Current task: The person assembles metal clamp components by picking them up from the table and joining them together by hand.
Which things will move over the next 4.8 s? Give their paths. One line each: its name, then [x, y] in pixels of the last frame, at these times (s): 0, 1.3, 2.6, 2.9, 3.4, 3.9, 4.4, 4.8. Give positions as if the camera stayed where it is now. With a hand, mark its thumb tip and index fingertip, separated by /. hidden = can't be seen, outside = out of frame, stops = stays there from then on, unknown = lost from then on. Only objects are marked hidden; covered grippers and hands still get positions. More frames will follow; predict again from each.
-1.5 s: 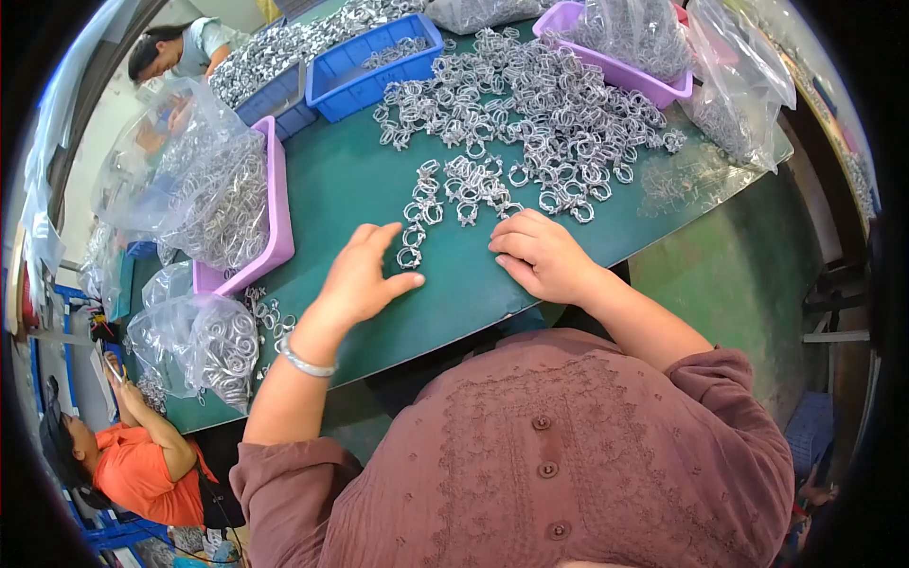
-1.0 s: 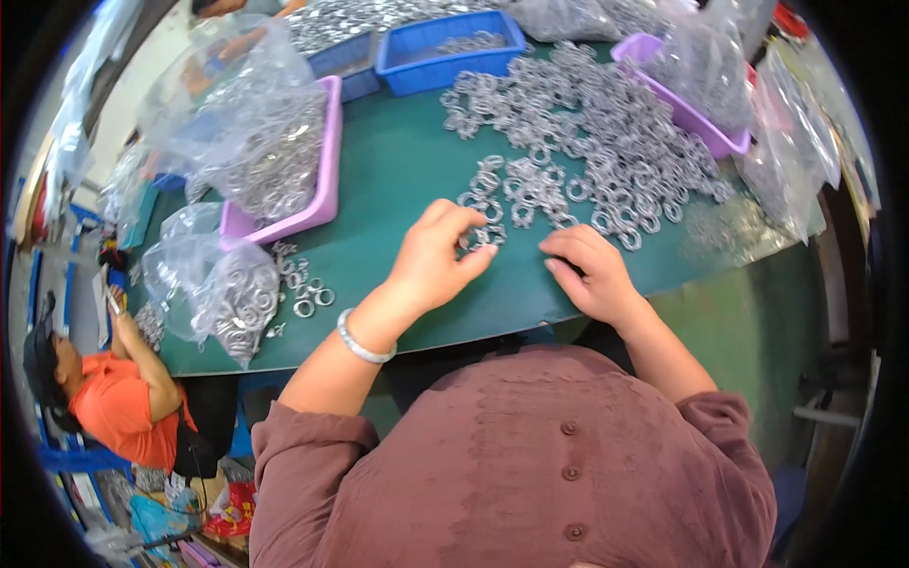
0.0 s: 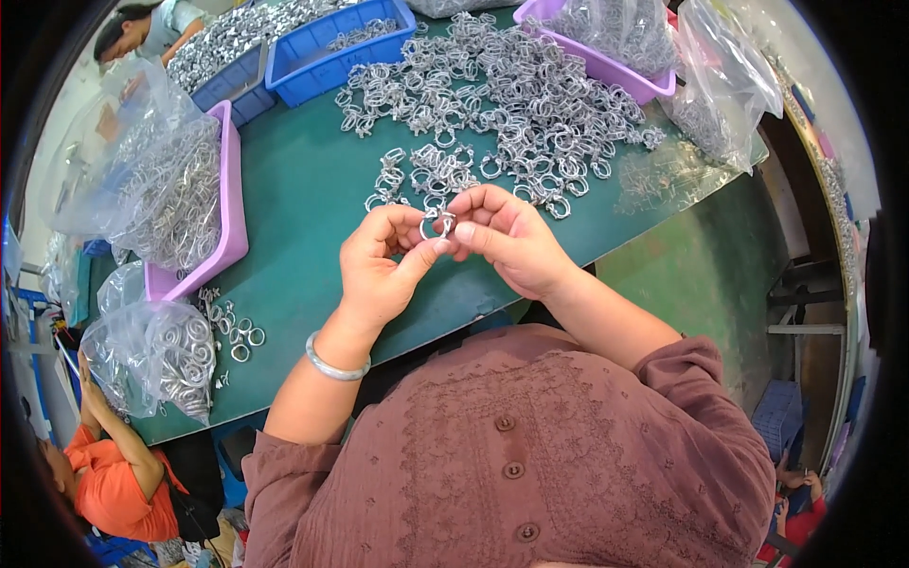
silver wire hose clamp: [436, 226] [439, 240] [442, 243] [443, 234] [440, 244] stops
left hand: [448, 246]/[430, 224] [420, 238]/[437, 218] [425, 240]/[436, 218] [425, 243]/[426, 209] [444, 259]/[430, 231] [441, 259]/[430, 239] [446, 258]/[433, 238] [452, 262]/[431, 243]
right hand: [461, 227]/[453, 208] [464, 236]/[448, 225] [458, 245]/[448, 239] [458, 246]/[452, 234] [462, 255]/[456, 237] [457, 260]/[447, 230] stops

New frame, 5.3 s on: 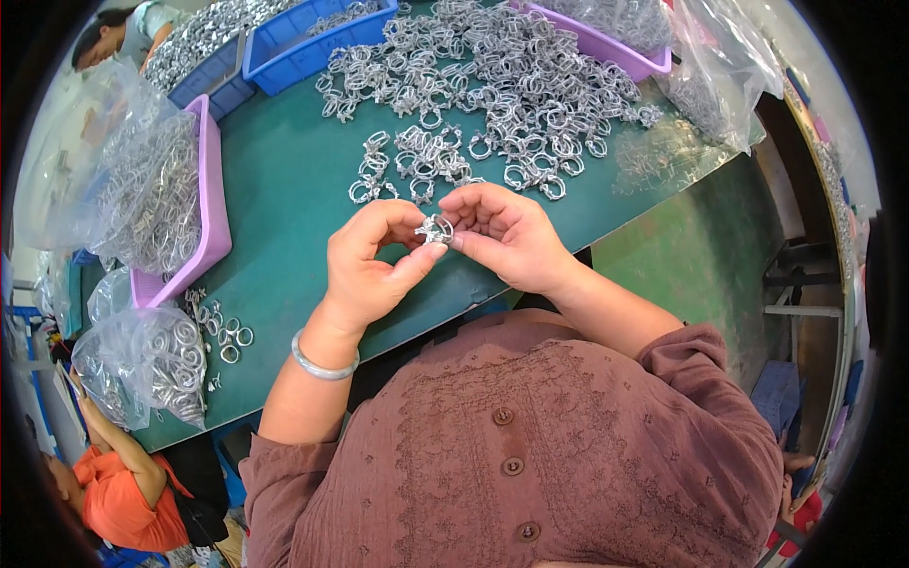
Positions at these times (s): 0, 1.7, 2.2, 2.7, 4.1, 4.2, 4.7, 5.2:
silver wire hose clamp: [435, 230] [437, 220] [438, 225] [364, 200] [378, 227] [378, 228] [378, 228] hidden
silver wire hose clamp: [422, 190] [422, 190] [422, 190] [422, 190] [423, 215] [424, 216] [428, 216] [431, 228]
left hand: [438, 250]/[422, 223] [426, 244]/[419, 211] [427, 244]/[421, 212] [361, 203]/[366, 175] [411, 221]/[411, 210] [412, 222]/[412, 210] [406, 220]/[410, 207] [418, 230]/[432, 199]
right hand: [455, 240]/[440, 208] [464, 225]/[455, 197] [462, 231]/[453, 198] [477, 190]/[470, 175] [435, 223]/[431, 209] [437, 222]/[431, 210] [440, 207]/[430, 210] [446, 203]/[435, 223]

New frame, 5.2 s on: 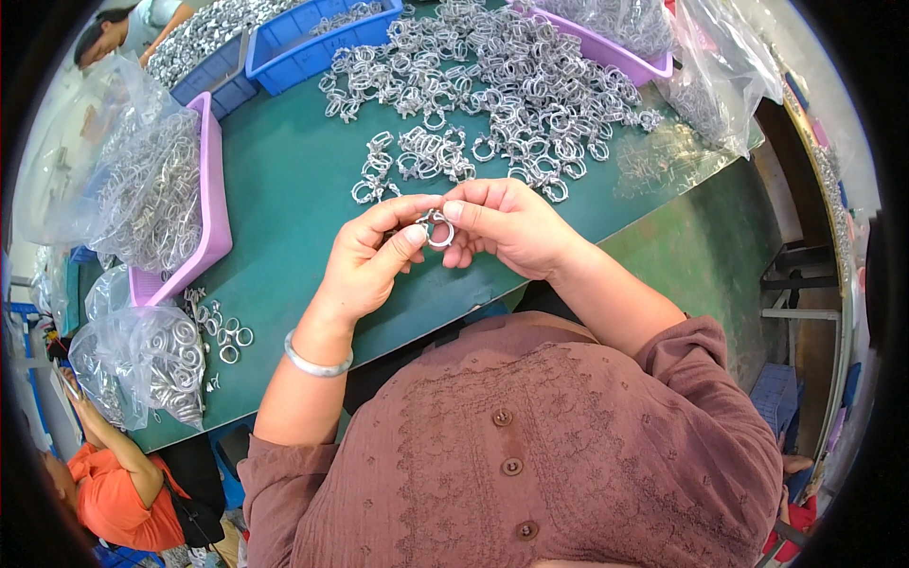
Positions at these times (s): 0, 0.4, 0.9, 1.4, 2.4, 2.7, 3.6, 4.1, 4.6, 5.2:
silver wire hose clamp: hidden hidden hidden hidden [381, 233] [386, 231] [401, 224] [400, 228] [373, 227] [382, 233]
silver wire hose clamp: [436, 229] [434, 229] [433, 228] [434, 220] [435, 212] [564, 95] hidden hidden hidden hidden
silver wire hose clamp: [476, 184] [476, 184] [476, 184] [476, 184] [476, 184] [476, 184] [476, 184] [470, 192] [453, 167] [432, 180]
left hand: [423, 230]/[436, 200] [418, 226]/[434, 203] [418, 224]/[433, 204] [415, 223]/[425, 197] [415, 230]/[417, 200] [404, 230]/[407, 202] [380, 202]/[391, 189] [394, 209]/[401, 195] [404, 213]/[410, 199] [412, 221]/[413, 201]
right hand: [451, 204]/[440, 224] [457, 201]/[438, 219] [458, 206]/[435, 218] [460, 211]/[437, 216] [447, 227]/[433, 200] [566, 109]/[563, 85] [548, 114]/[547, 94] [473, 173]/[472, 167] [465, 171]/[464, 162] [450, 185]/[437, 166]

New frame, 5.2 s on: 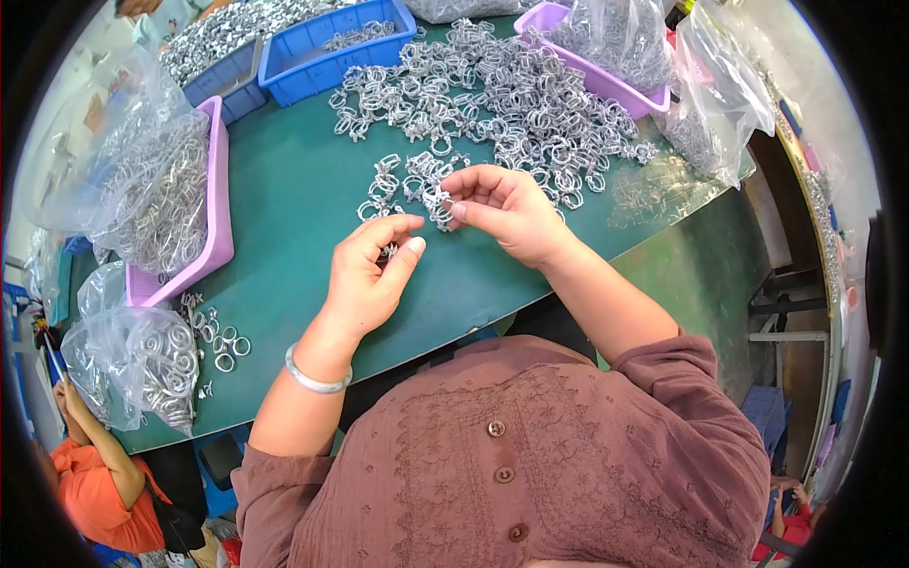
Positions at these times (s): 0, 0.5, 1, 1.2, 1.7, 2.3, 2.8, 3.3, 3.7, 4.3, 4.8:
silver wire hose clamp: [440, 204] [427, 224] [428, 232] [430, 231] [424, 241] [437, 226] stops
right hand: [454, 210]/[442, 190] [449, 224]/[434, 209] [446, 241]/[436, 223] [448, 241]/[439, 227] [448, 248]/[439, 235] [453, 241]/[444, 196] [454, 241]/[445, 197] [458, 227]/[442, 211] [455, 230]/[442, 220] stops

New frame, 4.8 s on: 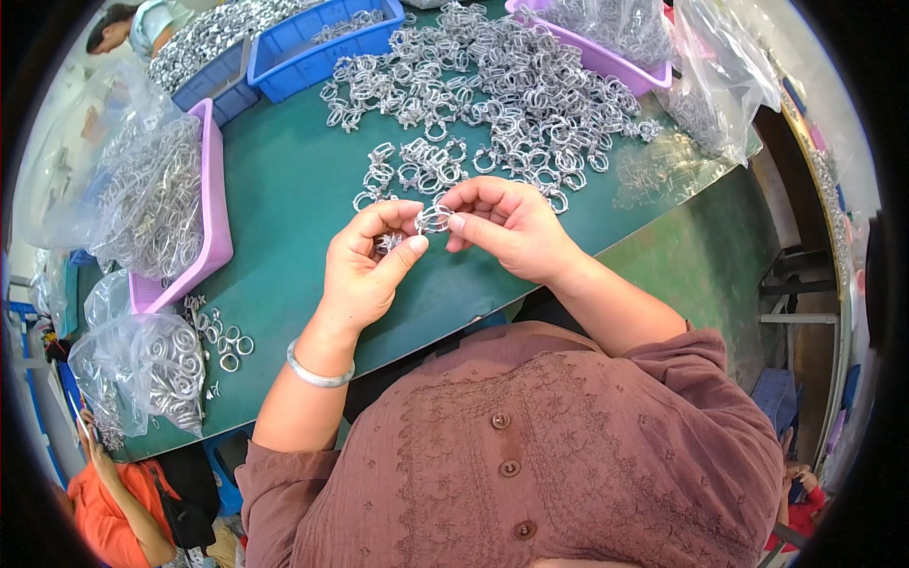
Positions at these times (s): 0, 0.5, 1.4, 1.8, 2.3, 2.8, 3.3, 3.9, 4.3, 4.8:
silver wire hose clamp: [433, 219] [432, 227] [432, 230] [432, 229] [433, 229] [433, 228] [434, 232] [445, 250] [446, 251] [431, 235]
left hand: [421, 242]/[418, 207] [422, 243]/[414, 203] [427, 253]/[425, 209] [428, 251]/[424, 212] [427, 251]/[416, 195] [425, 246]/[412, 194] [423, 246]/[424, 213] [429, 257]/[440, 226] [429, 257]/[443, 228] [412, 239]/[423, 214]
right hand: [453, 221]/[443, 210] [453, 237]/[440, 214] [457, 238]/[441, 196] [456, 237]/[442, 198] [457, 237]/[445, 193] [455, 240]/[446, 194] [455, 248]/[447, 204] [467, 257]/[468, 236] [468, 259]/[471, 240] [471, 245]/[472, 228]

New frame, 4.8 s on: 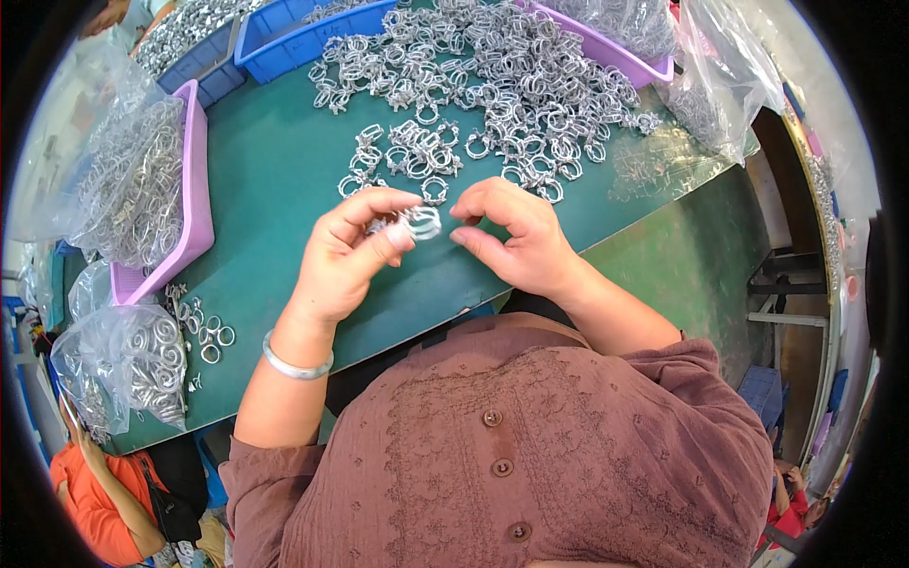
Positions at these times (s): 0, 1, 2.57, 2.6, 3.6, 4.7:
silver wire hose clamp: [378, 226] [359, 224] [399, 243] [399, 244] [373, 234] [376, 229]
silver wire hose clamp: [419, 223] [373, 209] hidden hidden hidden hidden
silver wire hose clamp: [435, 190] [442, 201] [425, 223] [425, 224] [426, 215] [427, 212]
left hand: [399, 227]/[411, 200] [345, 194]/[372, 178] [401, 219]/[408, 219] [399, 218]/[408, 219] [413, 227]/[417, 211] [404, 221]/[417, 190]
right hand: [461, 235]/[463, 216] [455, 213]/[439, 203] [448, 218]/[427, 215] [448, 217]/[428, 214] [444, 226]/[433, 210] [442, 233]/[432, 193]

